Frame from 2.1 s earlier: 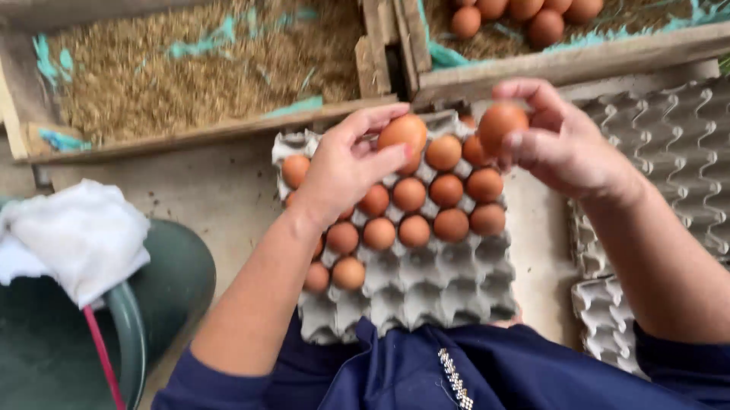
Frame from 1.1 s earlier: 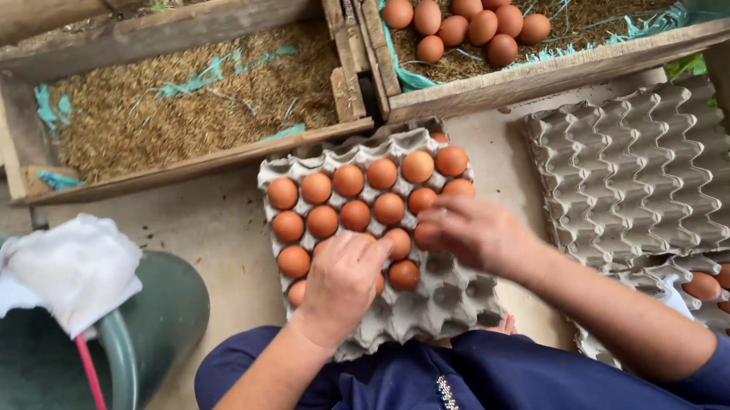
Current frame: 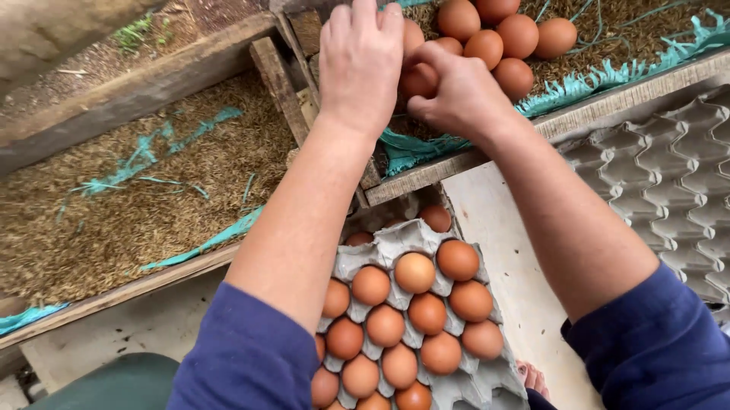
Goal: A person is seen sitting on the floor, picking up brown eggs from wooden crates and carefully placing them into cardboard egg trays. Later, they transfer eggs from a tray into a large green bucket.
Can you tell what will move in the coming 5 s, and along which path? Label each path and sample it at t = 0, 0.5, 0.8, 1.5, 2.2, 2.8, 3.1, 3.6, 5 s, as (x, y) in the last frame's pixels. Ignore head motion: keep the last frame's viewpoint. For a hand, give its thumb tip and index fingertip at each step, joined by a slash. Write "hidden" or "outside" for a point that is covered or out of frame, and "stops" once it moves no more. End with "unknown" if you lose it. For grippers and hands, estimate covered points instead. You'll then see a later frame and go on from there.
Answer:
brown egg: hidden (370, 300) outside outside outside outside stops
brown egg: (419, 81) (521, 278) outside outside (488, 405) (498, 402) stops
brown egg: (411, 38) (411, 38) (411, 38) (411, 38) (411, 38) (393, 40) (373, 89) (310, 236) outside
brown egg: hidden hidden hidden hidden (506, 162) (486, 61) (479, 65) (523, 112) outside
left hand: (388, 34)/(388, 9) (367, 354)/(355, 276) outside outside outside (406, 74)/(414, 55) (400, 62)/(409, 47) (312, 279)/(294, 209) outside
right hand: (422, 103)/(410, 69) (528, 334)/(529, 245) outside outside outside (469, 101)/(479, 34) (474, 95)/(469, 42) (540, 116)/(540, 47) (482, 332)/(476, 333)

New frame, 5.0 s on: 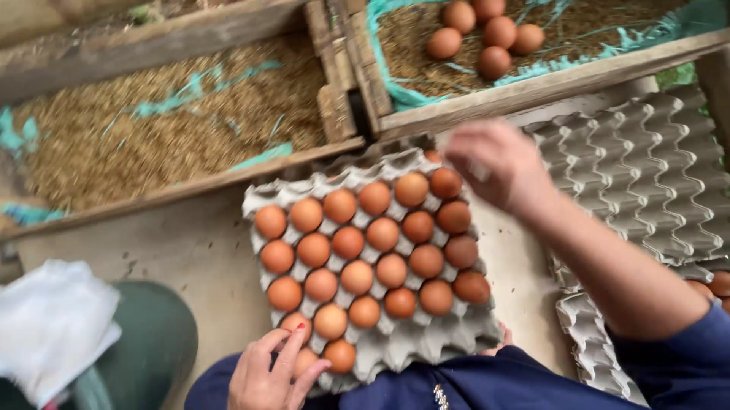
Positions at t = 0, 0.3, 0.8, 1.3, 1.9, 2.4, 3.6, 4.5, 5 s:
brown egg: (444, 43) (444, 43) (437, 44) (453, 29) (376, 345) (373, 349) hidden (380, 347) (380, 347)
brown egg: (493, 63) (492, 55) (480, 53) (517, 33) (420, 334) (402, 350) hidden (415, 342) (415, 342)
brown egg: (459, 16) (459, 16) (459, 16) (459, 16) hidden hidden hidden (428, 186) (454, 324)
brown egg: (498, 32) (498, 32) (498, 32) (498, 32) (498, 32) (498, 32) (482, 29) (520, 173) (481, 316)
left hand: (323, 360)/(302, 329) (438, 95)/(447, 73) (428, 41)/(437, 29) (456, 26)/(450, 11) (382, 371)/(377, 337) (371, 379)/(372, 351) (462, 19)/outside (437, 206)/(440, 160) (464, 355)/(463, 329)
right hand: (453, 161)/(448, 148) (496, 65)/(500, 46) (479, 67)/(490, 49) (512, 49)/(529, 4) (419, 352)/(404, 332) (417, 373)/(393, 348) (486, 42)/(502, 2) (524, 209)/(528, 155) (488, 335)/(471, 320)

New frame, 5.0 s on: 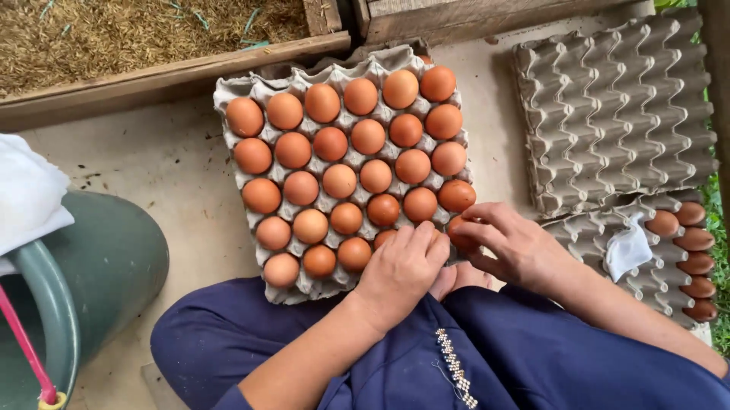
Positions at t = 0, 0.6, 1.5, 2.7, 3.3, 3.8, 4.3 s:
brown egg: (435, 239) (435, 226) hidden (440, 267) stops
brown egg: (462, 232) (463, 224) hidden (474, 260) stops
brown egg: outside outside outside (341, 53) (335, 209) (329, 210) hidden
brown egg: outside outside outside outside (383, 193) (377, 194) hidden
left hand: (445, 260)/(445, 234) (449, 224)/(458, 202) outside (358, 84)/(338, 11) (354, 223)/(330, 192) (357, 233)/(331, 201) outside
right hand: (468, 243)/(453, 225) (477, 237)/(464, 208) outside outside (378, 221)/(370, 187) (377, 230)/(361, 185) (141, 390)/(97, 374)

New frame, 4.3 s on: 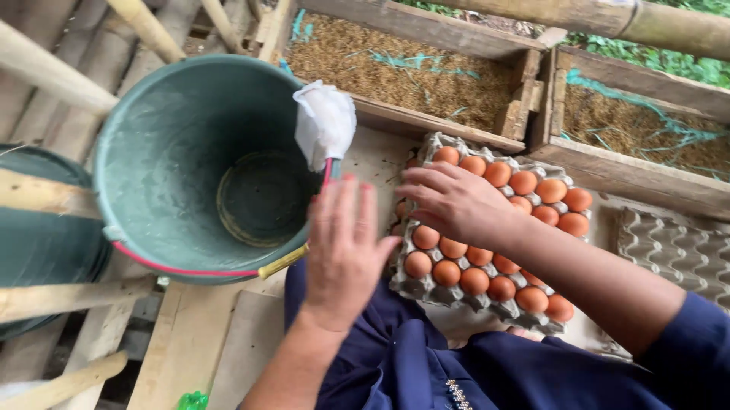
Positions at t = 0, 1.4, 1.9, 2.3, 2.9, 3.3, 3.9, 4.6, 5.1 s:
green bucket with pink handle: (214, 171) (315, 175) (301, 180) (296, 181) (304, 172) (320, 166) stops
white cloth: (325, 123) (325, 123) (430, 151) (617, 77) (580, 127) stops
brown egg: hidden (469, 213) (469, 213) (469, 213) (469, 213) (469, 213) hidden hidden (382, 195)
brown egg: hidden (501, 224) (501, 224) (501, 224) (501, 224) (500, 219) (503, 221) (506, 223) (518, 217)
left hand: (405, 235)/(375, 186) (340, 268)/(340, 285) (346, 268)/(350, 281) (359, 266)/(356, 277) (385, 265)/(355, 273) (481, 276)/(468, 232) (521, 198)/(517, 188) (378, 187)/(374, 180) (388, 193)/(384, 191)
right hand: (405, 213)/(398, 189) (401, 190)/(395, 125) (455, 159)/(442, 147) (614, 100)/(621, 66) (505, 190)/(500, 166) (504, 241)/(492, 194) (501, 238)/(507, 216) (504, 248)/(502, 209) (512, 238)/(514, 200)

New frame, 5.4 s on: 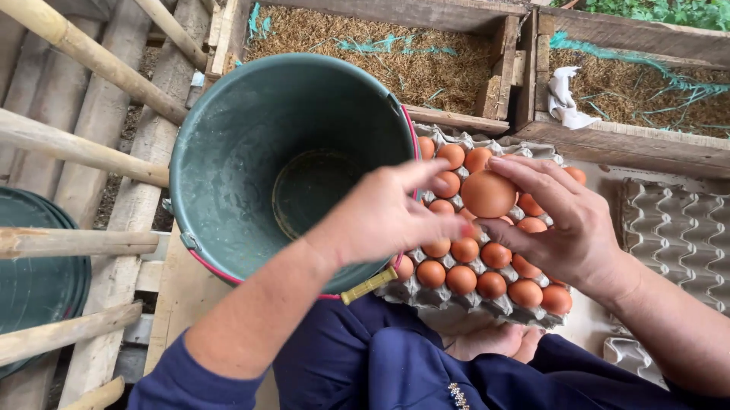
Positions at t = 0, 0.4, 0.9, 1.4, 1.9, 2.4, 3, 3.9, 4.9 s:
brown egg: (401, 268) (401, 268) (401, 268) (401, 268) (401, 268) hidden hidden hidden (441, 226)
brown egg: (430, 273) (430, 273) (430, 273) (430, 273) (426, 272) (426, 274) (433, 209) (338, 155) (335, 157)
brown egg: (488, 194) (458, 199) (352, 161) (352, 164) stops
left hand: (461, 223)/(459, 167) (461, 229)/(466, 181) (352, 162)/(347, 160) (363, 177)/(352, 178) (402, 168)/(404, 147) (422, 254)/(427, 226) (422, 234)/(433, 188) (344, 153)/(331, 154) (429, 272)/(445, 218)
right hand: (484, 226)/(493, 164) (471, 228)/(474, 179) (501, 194)/(513, 144) (465, 186)/(461, 180) (424, 275)/(425, 266) (436, 286)/(420, 265) (472, 231)/(452, 193) (400, 225)/(403, 226) (452, 244)/(444, 218)

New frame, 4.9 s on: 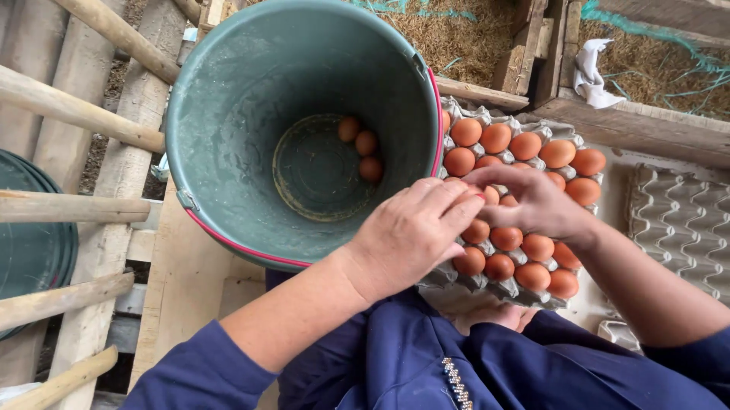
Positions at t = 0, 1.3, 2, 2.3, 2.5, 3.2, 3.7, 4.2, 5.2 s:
brown egg: (470, 199) (368, 188) (363, 192) stops
brown egg: hidden hidden (471, 240) (487, 201) (405, 128) (323, 123) (331, 119) (321, 118) (321, 118)
brown egg: (454, 188) (454, 188) (454, 188) (454, 188) (454, 188) (448, 185) (450, 191) (473, 190) (301, 139)
left hand: (459, 247)/(487, 189) (371, 183)/(360, 177) (461, 206)/(455, 162) (494, 233)/(497, 184) (414, 155)/(403, 119) (323, 128)/(316, 128) (326, 123)/(320, 125) (466, 147)/(470, 92) (305, 140)/(306, 122)
right hand: (479, 219)/(471, 191) (419, 219)/(410, 219) (497, 268)/(475, 220) (512, 245)/(503, 185) (497, 194)/(492, 161) (459, 181)/(449, 170) (458, 184)/(445, 178) (501, 208)/(484, 170) (423, 167)/(424, 158)

